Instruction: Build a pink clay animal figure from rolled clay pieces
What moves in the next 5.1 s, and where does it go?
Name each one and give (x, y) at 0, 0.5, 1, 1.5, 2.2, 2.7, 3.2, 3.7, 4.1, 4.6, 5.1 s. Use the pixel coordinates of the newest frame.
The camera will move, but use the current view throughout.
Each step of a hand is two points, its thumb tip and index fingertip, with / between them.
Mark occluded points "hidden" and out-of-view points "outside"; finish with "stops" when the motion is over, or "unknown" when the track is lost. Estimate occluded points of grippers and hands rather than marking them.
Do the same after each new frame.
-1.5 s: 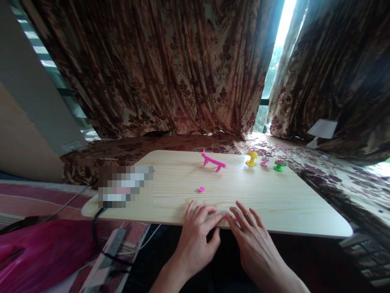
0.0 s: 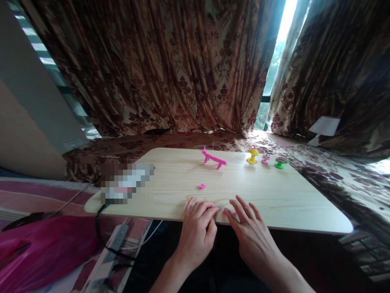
left hand: (212, 218)/(224, 211) (212, 217)/(224, 212) (216, 218)/(224, 212) (223, 215)/(227, 209) (224, 215)/(228, 217) (225, 214)/(229, 214) (224, 212)/(228, 215) (225, 209)/(229, 212) (225, 209)/(229, 212) (224, 211)/(229, 213) (226, 213)/(230, 215)
right hand: (239, 231)/(225, 214) (239, 230)/(226, 212) (241, 237)/(227, 215) (253, 228)/(233, 208) (248, 236)/(232, 216) (262, 231)/(240, 210) (263, 234)/(240, 213) (266, 237)/(241, 214) (265, 236)/(242, 214) (269, 233)/(245, 213) (256, 234)/(234, 213)

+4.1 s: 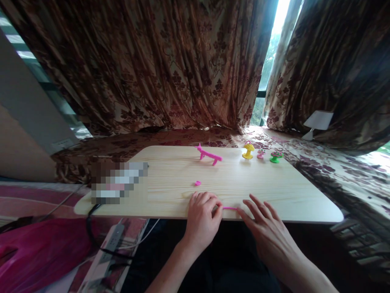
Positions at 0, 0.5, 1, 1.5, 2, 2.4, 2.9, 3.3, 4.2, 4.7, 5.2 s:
left hand: (219, 206)/(223, 209) (219, 208)/(223, 211) (220, 210)/(224, 212) (210, 210)/(220, 207) (220, 211)/(224, 208) (218, 210)/(223, 211) (218, 211)/(222, 213) (216, 211)/(222, 212) (205, 212)/(217, 208) (204, 213)/(217, 209) (209, 212)/(218, 209)
right hand: (259, 231)/(237, 210) (263, 228)/(239, 209) (250, 230)/(228, 210) (241, 231)/(224, 213) (241, 230)/(224, 210) (261, 231)/(237, 210) (262, 233)/(237, 212) (262, 235)/(238, 212) (231, 228)/(219, 211) (229, 232)/(218, 213) (232, 234)/(219, 212)

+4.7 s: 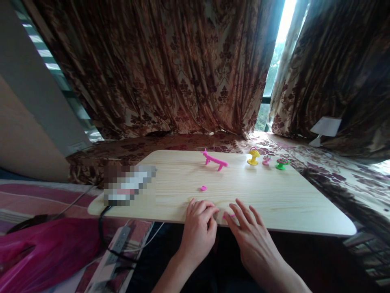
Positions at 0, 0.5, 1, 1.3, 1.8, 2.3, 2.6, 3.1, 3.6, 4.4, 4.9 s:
left hand: (211, 216)/(223, 212) (216, 215)/(225, 212) (223, 215)/(228, 213) (222, 215)/(227, 215) (225, 214)/(230, 215) (223, 215)/(228, 216) (223, 215)/(228, 216) (224, 215)/(228, 217) (223, 215)/(228, 217) (220, 214)/(224, 217) (219, 215)/(223, 218)
right hand: (236, 236)/(225, 217) (238, 238)/(225, 216) (252, 229)/(231, 208) (250, 237)/(230, 216) (248, 233)/(231, 213) (250, 229)/(233, 209) (260, 235)/(236, 214) (248, 230)/(235, 213) (249, 228)/(235, 211) (264, 234)/(242, 212) (261, 236)/(241, 215)

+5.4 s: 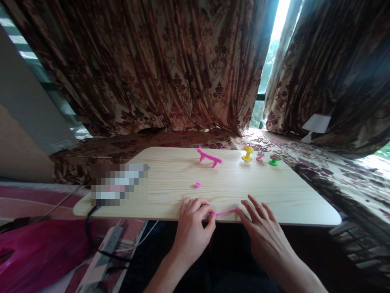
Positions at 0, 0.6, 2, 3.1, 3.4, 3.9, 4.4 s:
thin pink clay strand: (226, 212) (223, 213) (221, 214) (223, 213) (223, 215) (221, 215) (227, 198)
left hand: (211, 214)/(216, 217) (211, 216)/(215, 218) (209, 216)/(213, 217) (208, 215)/(211, 217) (208, 215)/(211, 217) (207, 217)/(211, 218) (217, 194)/(220, 193)
right hand: (255, 234)/(237, 212) (251, 231)/(232, 211) (244, 231)/(228, 212) (249, 234)/(231, 214) (248, 237)/(232, 216) (242, 236)/(224, 215) (228, 191)/(221, 187)

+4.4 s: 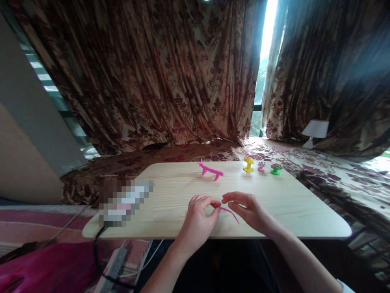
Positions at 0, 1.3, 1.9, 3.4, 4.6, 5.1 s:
thin pink clay strand: (229, 212) (233, 177) (191, 160) stops
pink clay animal figure: (211, 170) (211, 170) (210, 169) (183, 172) (180, 175) (169, 166)
left hand: (219, 208)/(221, 207) (197, 168)/(197, 167) (203, 172)/(193, 159) (173, 179)/(166, 169) unknown
right hand: (229, 205)/(223, 201) (229, 169)/(228, 169) (220, 169)/(219, 172) (192, 165)/(192, 167) (186, 173)/(182, 170) (171, 166)/(169, 166)

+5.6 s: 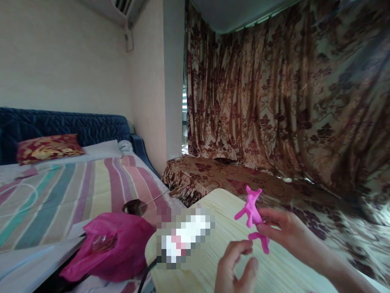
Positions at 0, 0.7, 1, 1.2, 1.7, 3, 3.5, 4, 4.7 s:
thin pink clay strand: (322, 284) (322, 284) (322, 284) (322, 284) (322, 284) (322, 284) (322, 284) (322, 284) (340, 280)
pink clay animal figure: (255, 218) (254, 213) (254, 215) (245, 218) (243, 219) (250, 227) (252, 235) (252, 236) (260, 235)
left hand: (258, 260)/(256, 247) (252, 230)/(252, 229) (259, 236)/(258, 238) (257, 234)/(254, 234) (250, 230)/(253, 234) unknown
right hand: (257, 225)/(248, 219) (254, 217)/(251, 211) (259, 222)/(251, 211) (265, 226)/(258, 220) (265, 228)/(258, 224) (265, 232)/(262, 229) (269, 243)/(262, 235) (293, 237)/(286, 228) (323, 284)/(319, 286)

